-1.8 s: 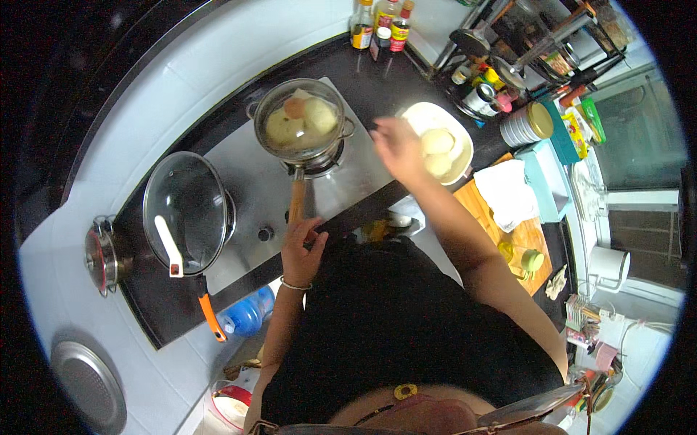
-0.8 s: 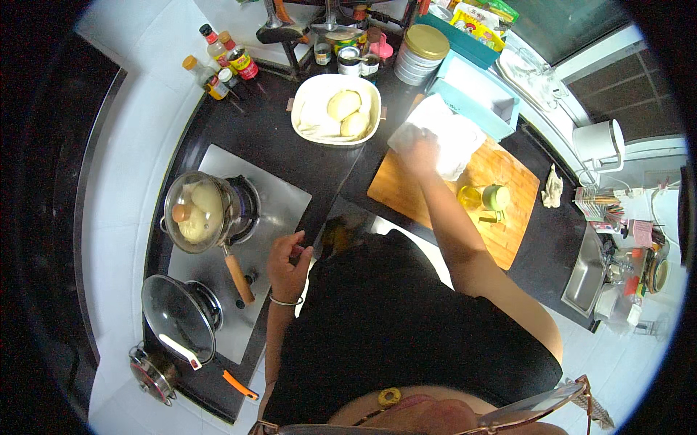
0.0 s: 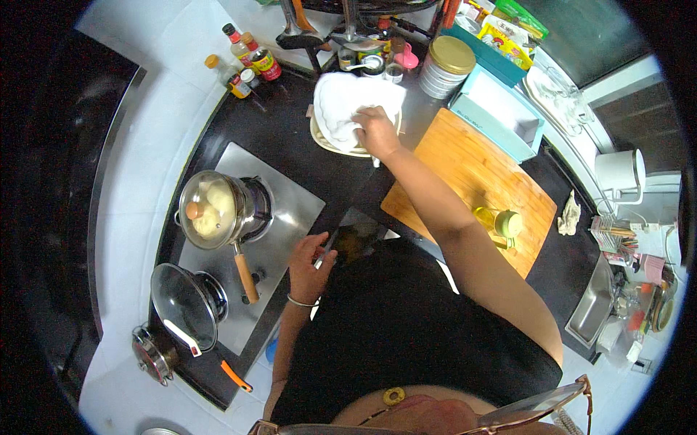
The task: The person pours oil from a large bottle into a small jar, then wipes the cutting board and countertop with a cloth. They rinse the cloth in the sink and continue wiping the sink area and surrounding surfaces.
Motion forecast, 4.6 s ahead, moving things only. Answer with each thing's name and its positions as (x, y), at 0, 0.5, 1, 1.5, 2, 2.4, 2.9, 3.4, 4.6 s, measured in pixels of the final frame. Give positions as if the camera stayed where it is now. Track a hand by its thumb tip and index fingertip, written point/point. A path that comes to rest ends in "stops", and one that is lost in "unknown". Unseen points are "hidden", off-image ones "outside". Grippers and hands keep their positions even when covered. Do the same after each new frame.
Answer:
white cloth: (351, 107) (300, 223) (289, 236) (287, 238) (287, 189) (355, 121) (345, 118) (358, 116) (358, 116)
small glass oil jar: (487, 219) (487, 219) (487, 219) (487, 219) (487, 219) (487, 219) (487, 219) (487, 219) (527, 279)
green jar lid with handle and tube: (507, 224) (507, 224) (507, 224) (507, 224) (507, 224) (507, 224) (507, 224) (507, 224) (550, 274)
left hand: (334, 258)/(324, 233) (305, 239)/(299, 223) (305, 250)/(291, 233) (307, 254)/(294, 237) (311, 206)/(301, 187) (340, 125)/(305, 105) (370, 145)/(365, 112) (416, 165)/(419, 140) (516, 294)/(529, 261)
right hand: (360, 131)/(356, 120) (365, 138)/(369, 127) (365, 146)/(370, 129) (368, 127)/(355, 107) (359, 118)/(357, 96) (373, 133)/(396, 107) (419, 217)/(421, 204) (497, 234)/(531, 220) (552, 299)/(566, 265)

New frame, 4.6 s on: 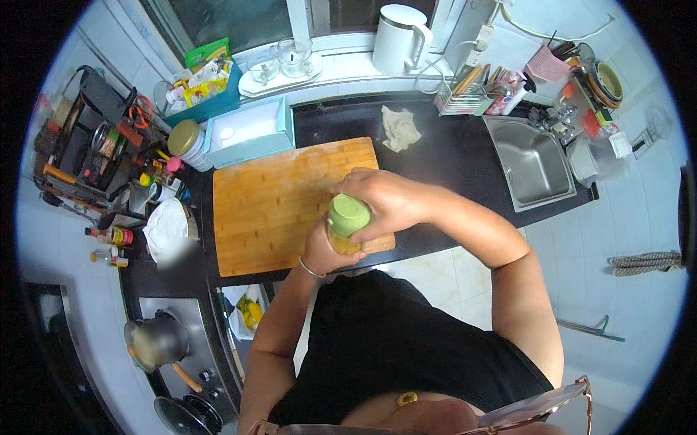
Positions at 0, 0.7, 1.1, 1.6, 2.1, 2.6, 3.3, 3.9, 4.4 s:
small glass oil jar: (345, 236) (311, 224) (298, 229) (301, 233) (281, 233) (286, 233) (280, 232) (296, 227) (315, 241)
green jar lid with handle and tube: (348, 213) (309, 210) (291, 217) (289, 206) (269, 229) (290, 221) (331, 191) (323, 190) (313, 191)
left hand: (362, 254)/(345, 217) (338, 231)/(304, 204) (330, 232)/(292, 200) (332, 247)/(297, 214) (263, 220)/(292, 210) (266, 219)/(290, 211) (256, 229)/(273, 222) (273, 235)/(305, 212) (314, 264)/(327, 222)
right hand: (359, 236)/(338, 193) (321, 220)/(328, 180) (311, 225)/(308, 182) (309, 213)/(313, 174) (329, 223)/(283, 186) (311, 224)/(314, 175) (350, 181)/(344, 165) (335, 170)/(339, 170) (320, 170)/(331, 175)

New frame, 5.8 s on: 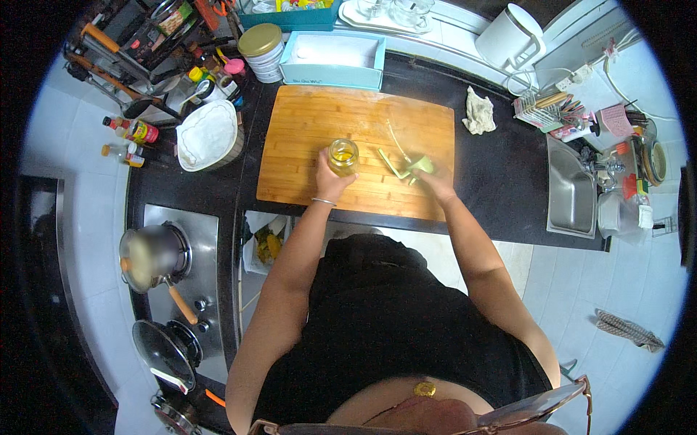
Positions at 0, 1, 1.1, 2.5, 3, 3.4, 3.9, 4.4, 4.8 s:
grey cabinet door: hidden hidden hidden (506, 255) (509, 265) (513, 268) (511, 266) (510, 259) (511, 240)
large plastic oil bottle: hidden hidden hidden hidden hidden hidden (519, 240) (533, 278) (547, 300)
red bottle cap: hidden hidden hidden hidden hidden hidden (522, 235) (534, 281) (550, 297)
left hand: (358, 175)/(334, 149) (360, 235)/(339, 217) (363, 241)/(343, 223) (521, 269)/(500, 265) (524, 258)/(513, 251) (528, 261)/(518, 253) (527, 259)/(518, 253) (530, 253)/(512, 246) (512, 304)/(504, 297)
right hand: (414, 172)/(420, 159) (492, 243)/(492, 241) (497, 247)/(496, 247) (528, 254)/(516, 256) (532, 239)/(532, 235) (517, 220)/(522, 211) (518, 242)/(518, 236) (532, 289)/(535, 286) (547, 304)/(550, 299)

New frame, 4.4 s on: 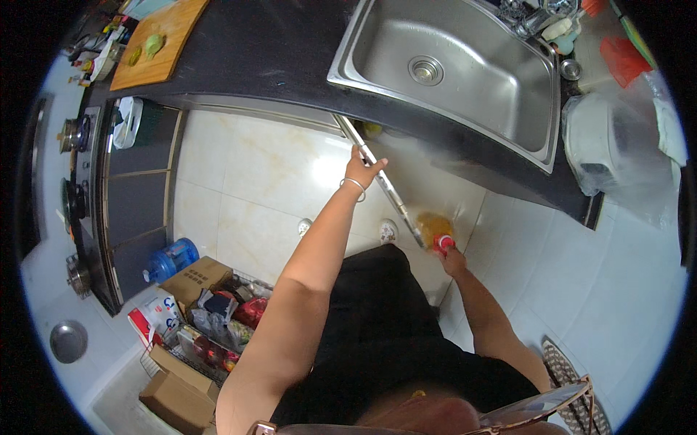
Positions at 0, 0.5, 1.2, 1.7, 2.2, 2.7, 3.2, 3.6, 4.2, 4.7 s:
grey cabinet door: (380, 179) (385, 150) (385, 150) hidden hidden hidden hidden hidden hidden hidden
large plastic oil bottle: (436, 232) (436, 274) (112, 136) (109, 47) (114, 35) (114, 38) (114, 38) (113, 44) (66, 71) (89, 107)
red bottle cap: (445, 243) (453, 273) (151, 22) (135, 3) outside outside (124, 3) (110, 19) hidden (58, 101)
left hand: (386, 162)/(359, 147) (324, 237)/(322, 223) (178, 203)/(176, 178) (173, 62)/(142, 44) (171, 58)/(147, 35) (163, 70)/(152, 49) (171, 86)/(165, 69) (177, 96)/(180, 89) (99, 84)/(111, 59) (96, 118)/(108, 103)
right hand: (436, 252)/(447, 251) (442, 284)/(455, 278) (133, 48)/(169, 20) (125, 13)/(146, 3) (139, 9)/outside (140, 9)/outside (121, 20)/(125, 1) (104, 37)/(114, 23) unknown

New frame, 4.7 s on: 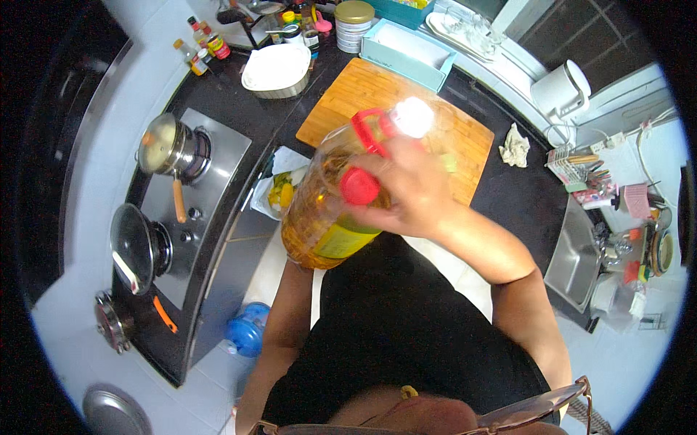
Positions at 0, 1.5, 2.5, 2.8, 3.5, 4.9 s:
large plastic oil bottle: (340, 198) (301, 178) (292, 174) (295, 171) (290, 173) (289, 172)
red bottle cap: (359, 186) (344, 136) (341, 132) (342, 132) (340, 131) (337, 129)
left hand: (298, 196)/(326, 184) (240, 185)/(261, 181) (236, 179)/(251, 174) (239, 173)/(259, 169) (225, 176)/(248, 172) (221, 175)/(245, 170)
right hand: (357, 205)/(362, 161) (335, 148)/(349, 127) (332, 144)/(347, 123) (332, 143)/(347, 122) (330, 142)/(344, 122) (327, 141)/(342, 122)

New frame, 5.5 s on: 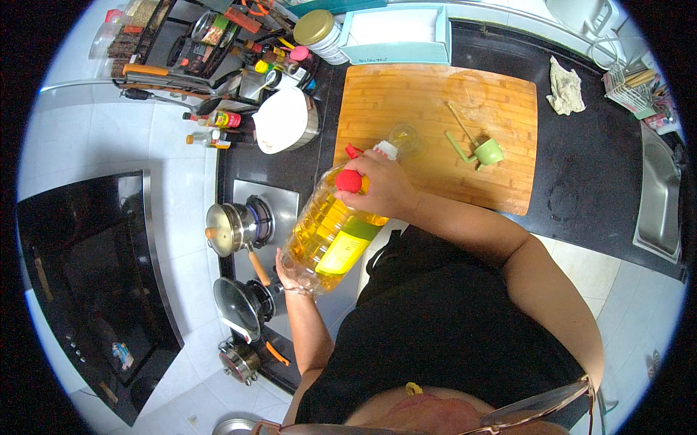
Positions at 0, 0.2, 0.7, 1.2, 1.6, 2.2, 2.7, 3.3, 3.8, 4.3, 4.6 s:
large plastic oil bottle: (334, 224) (334, 223) (336, 223) (335, 224) (336, 224) (349, 216) (360, 224) (529, 285) (601, 208) stops
red bottle cap: (348, 181) (350, 180) (350, 178) (350, 177) (350, 177) (351, 177) (347, 195) (644, 335) (635, 199) (659, 216) (645, 181)
left hand: (281, 247)/(299, 231) (281, 247)/(299, 231) (280, 248)/(299, 231) (279, 246)/(299, 231) (279, 247)/(298, 232) (302, 238)/(320, 223) (330, 228)/(348, 211) (439, 205)/(459, 202) (434, 257)/(446, 253) (506, 235)/(570, 209) (531, 249)/(590, 209)
right hand: (343, 196)/(351, 171) (343, 195)/(351, 170) (343, 192)/(351, 171) (343, 190)/(352, 171) (344, 191)/(352, 171) (346, 190)/(352, 169) (342, 218)/(343, 187) (643, 367)/(652, 281) (634, 202)/(636, 188) (650, 224)/(662, 202) (641, 193)/(645, 166)

